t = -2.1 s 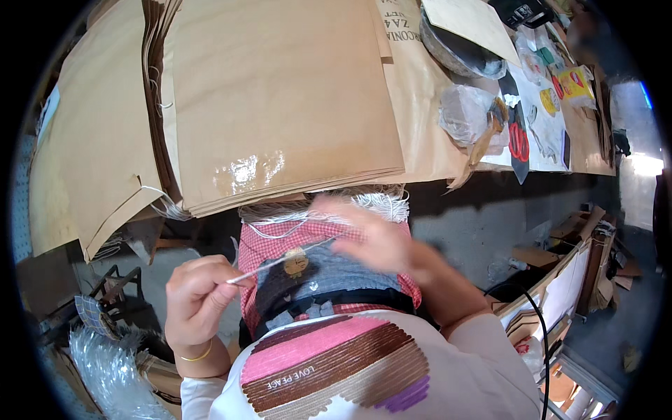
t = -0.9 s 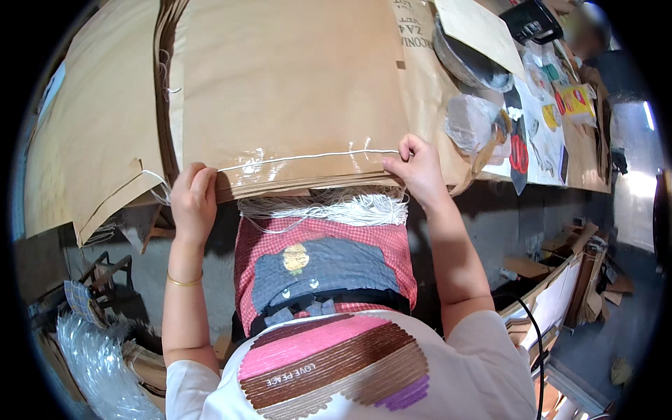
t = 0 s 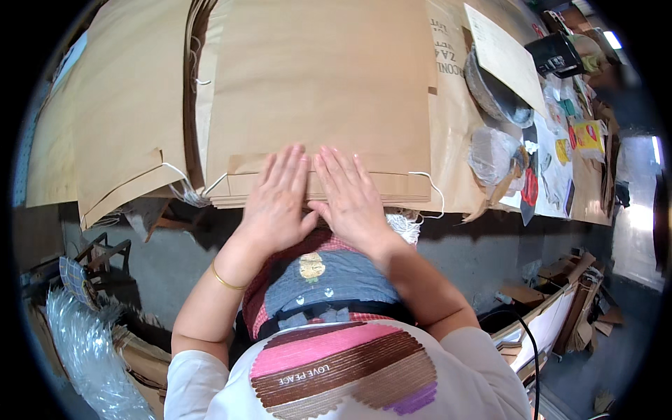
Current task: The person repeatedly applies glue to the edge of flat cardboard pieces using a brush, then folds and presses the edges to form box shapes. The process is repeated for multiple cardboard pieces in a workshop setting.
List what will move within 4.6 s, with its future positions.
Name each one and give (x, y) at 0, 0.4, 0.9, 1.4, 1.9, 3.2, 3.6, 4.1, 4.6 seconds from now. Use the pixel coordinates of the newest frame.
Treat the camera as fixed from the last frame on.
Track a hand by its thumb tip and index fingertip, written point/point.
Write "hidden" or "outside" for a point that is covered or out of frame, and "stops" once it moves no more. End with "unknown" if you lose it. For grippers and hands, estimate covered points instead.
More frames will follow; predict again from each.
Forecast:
wooden-handled glue brush: (507, 181) (507, 181) (507, 181) (507, 181) (507, 181) (539, 106) (544, 106) (311, 187) (295, 176)
flat brown paper bag: (320, 84) (329, 77) (325, 56) (130, 76) stops
white string: (428, 177) (422, 181) (444, 204) (233, 153) (165, 179) stops
left hand: (303, 199)/(289, 148) (266, 186)/(227, 145) (232, 184)/(228, 185) (80, 215)/(86, 215) (110, 197)/(98, 190) (248, 242)/(242, 240) (278, 231)/(285, 218) (255, 259)/(254, 255) (261, 228)/(256, 216)
right hand: (330, 193)/(343, 150) (412, 170)/(428, 163) (449, 189)/(446, 163) (220, 134)/(220, 116) outside/(142, 410) (531, 97)/(529, 107) (543, 96)/(546, 108) (308, 193)/(303, 175) (290, 180)/(294, 172)

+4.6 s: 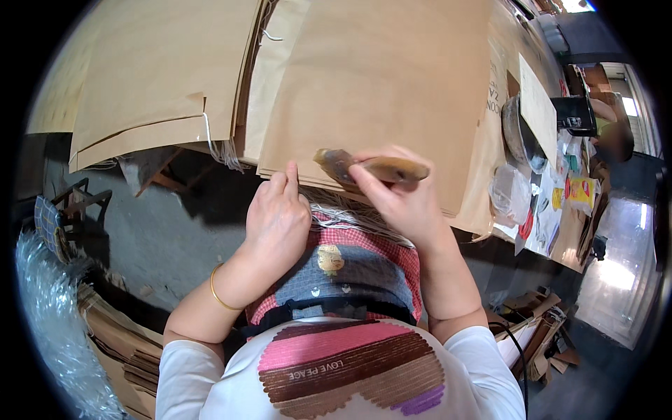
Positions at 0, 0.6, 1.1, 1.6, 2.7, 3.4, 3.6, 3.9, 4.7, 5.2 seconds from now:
wooden-handled glue brush: (370, 168) (482, 188) (519, 216) stops
flat brown paper bag: (378, 79) (378, 79) (378, 79) (378, 79) (384, 81) (393, 77) (402, 56) (397, 49) (179, 25) (208, 7)
white string: hidden hidden (411, 265) (398, 173) hidden (458, 195) (458, 203) (457, 215) (235, 144) (210, 126)
left hand: (295, 211)/(290, 197) (285, 213)/(282, 204) (335, 277)/(327, 281) (285, 145)/(283, 142) (294, 145)/(287, 139) (303, 170)/(274, 116) (279, 147)/(261, 114) (265, 157)/(259, 165) (72, 138)/(69, 144) (324, 234)/(326, 224)
right hand: (360, 170)/(365, 163) (480, 184)/(480, 184) (427, 250)/(430, 227) (458, 198)/(455, 195) (435, 179)/(438, 179) (440, 189)/(464, 178) (458, 198)/(465, 180) (458, 195)/(458, 183) (389, 223)/(374, 203) (512, 227)/(521, 208)

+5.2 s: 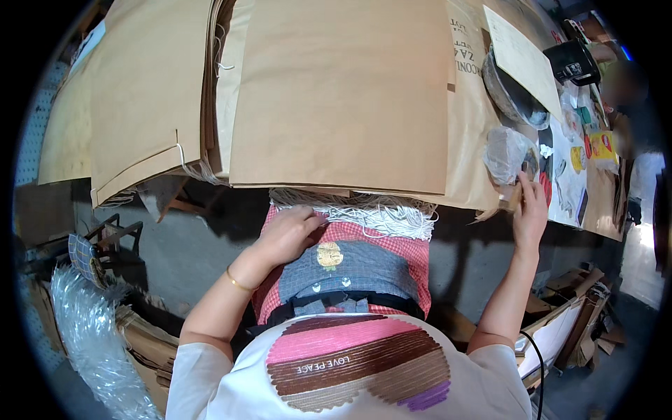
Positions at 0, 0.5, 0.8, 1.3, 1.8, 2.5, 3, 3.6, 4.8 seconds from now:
wooden-handled glue brush: (524, 181) (357, 168) (312, 154) (428, 159) (524, 177) stops
flat brown paper bag: (344, 84) (344, 84) (344, 84) (344, 84) (344, 84) (344, 84) (344, 84) (345, 79) (354, 50)
white string: hidden hidden hidden hidden (295, 204) (358, 163) (358, 162) (345, 165) (467, 182)
left hand: (315, 232)/(317, 222) (285, 239)/(283, 235) (269, 208)/(268, 198) (261, 203)/(264, 190) (265, 210)/(260, 211) (243, 162)/(243, 158) (254, 162)/(253, 157) (268, 178)/(275, 160) (245, 163)/(231, 144)
right hand: (522, 196)/(526, 172) (351, 164)/(349, 159) (306, 148)/(313, 157) (425, 154)/(436, 166) (526, 190)/(527, 172) (449, 180)/(444, 174) (436, 181)/(444, 179) (420, 174)/(420, 169) (465, 186)/(468, 156)

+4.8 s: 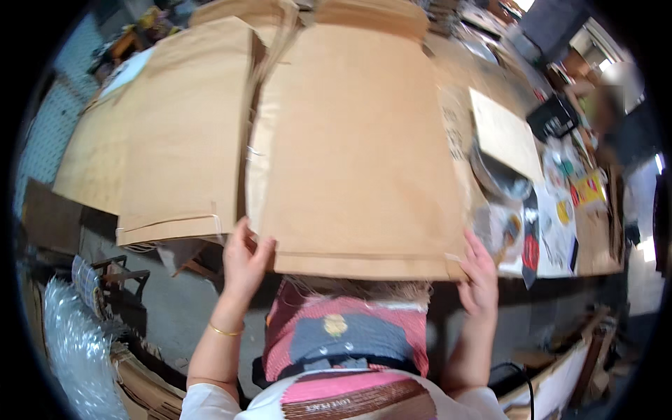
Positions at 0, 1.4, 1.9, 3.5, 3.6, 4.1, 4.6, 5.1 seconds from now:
wooden-handled glue brush: (505, 241) (507, 245) (536, 188) (331, 247) (338, 245) (424, 242) (511, 247) (511, 247)
flat brown paper bag: (362, 147) (189, 128) stops
white string: (454, 257) (228, 221) stops
white string: hidden hidden hidden hidden hidden hidden (302, 291) (366, 267)
left hand: (268, 239)/(256, 222) (303, 271)/(307, 257) (309, 269)/(314, 247) (288, 281)/(286, 278) (288, 281)/(286, 278) (279, 276)/(276, 276) (298, 313)/(296, 314) (258, 256)/(256, 255)
right hand: (454, 260)/(457, 234) (507, 263)/(509, 239) (529, 184)/(530, 190) (324, 251)/(327, 244) (327, 249)/(330, 243) (420, 238)/(425, 238) (499, 259)/(497, 242) (445, 275)/(439, 267)

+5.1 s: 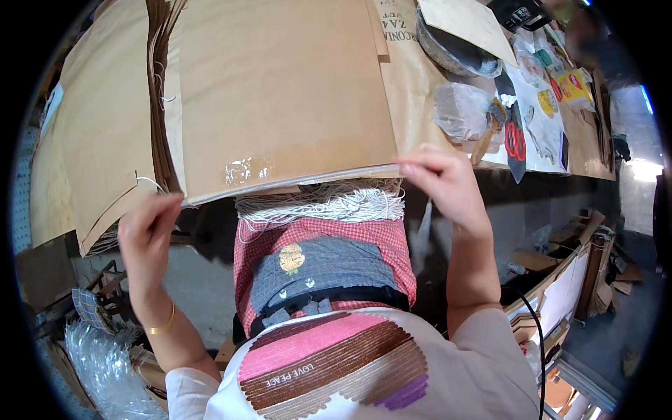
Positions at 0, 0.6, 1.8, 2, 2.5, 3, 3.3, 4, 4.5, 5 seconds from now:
wooden-handled glue brush: (487, 132) (487, 132) (487, 132) (487, 132) (487, 132) (487, 132) (487, 132) (490, 129) (462, 151) (218, 169)
flat brown paper bag: (284, 84) (279, 79) (275, 75) (276, 80) (277, 63) (223, 54) (94, 116) (105, 114) stops
white string: (294, 180) (296, 159) (390, 149) (367, 147) (380, 143) (364, 149) (190, 147) (148, 182) stops
left hand: (177, 205)/(174, 204) (212, 179)/(209, 173) (274, 202)/(233, 152) (250, 202)/(204, 159) (248, 196)/(205, 155) (179, 201)/(184, 206) (82, 244)/(87, 243) (175, 227)/(173, 229) (261, 229)/(260, 227) (233, 224)/(230, 217)
right hand: (404, 171)/(395, 163) (377, 159)/(392, 151) (319, 178)/(337, 130) (355, 197)/(372, 149) (379, 147)/(393, 128) (382, 142)/(382, 130) (201, 140)/(200, 124) (498, 147)/(490, 122) (476, 140)/(480, 146) (230, 157)/(239, 157)

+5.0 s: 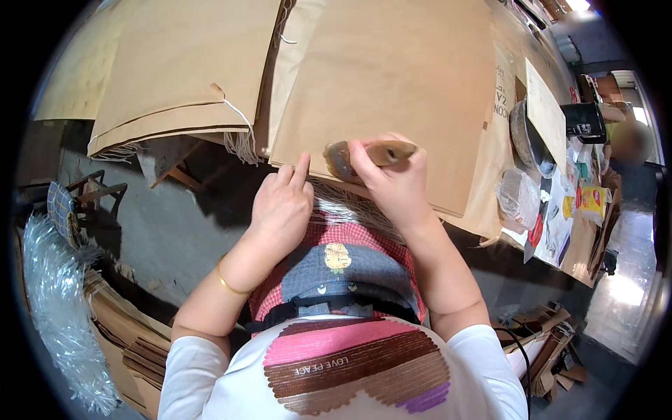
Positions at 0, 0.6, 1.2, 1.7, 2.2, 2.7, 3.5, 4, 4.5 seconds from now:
wooden-handled glue brush: (368, 156) (464, 184) (532, 221) stops
flat brown paper bag: (388, 84) (388, 84) (388, 84) (388, 84) (397, 92) (393, 88) (394, 87) (403, 67) (212, 21)
white string: hidden hidden (379, 259) (389, 169) (400, 173) (385, 170) (456, 194) (483, 229) (300, 123)
left hand: (297, 203)/(298, 194) (293, 192)/(292, 191) (362, 269)/(354, 267) (293, 142)/(292, 137) (298, 138)/(302, 134) (313, 182)/(322, 151) (319, 178)/(293, 118) (301, 169)/(305, 171) (91, 148)/(96, 147)
right hand: (358, 144)/(362, 148) (465, 170)/(465, 175) (388, 266)/(385, 239) (457, 195)/(455, 196) (455, 201)/(470, 203) (444, 196)/(446, 189) (437, 190)/(470, 175) (482, 213)/(484, 194) (309, 101)/(310, 79)

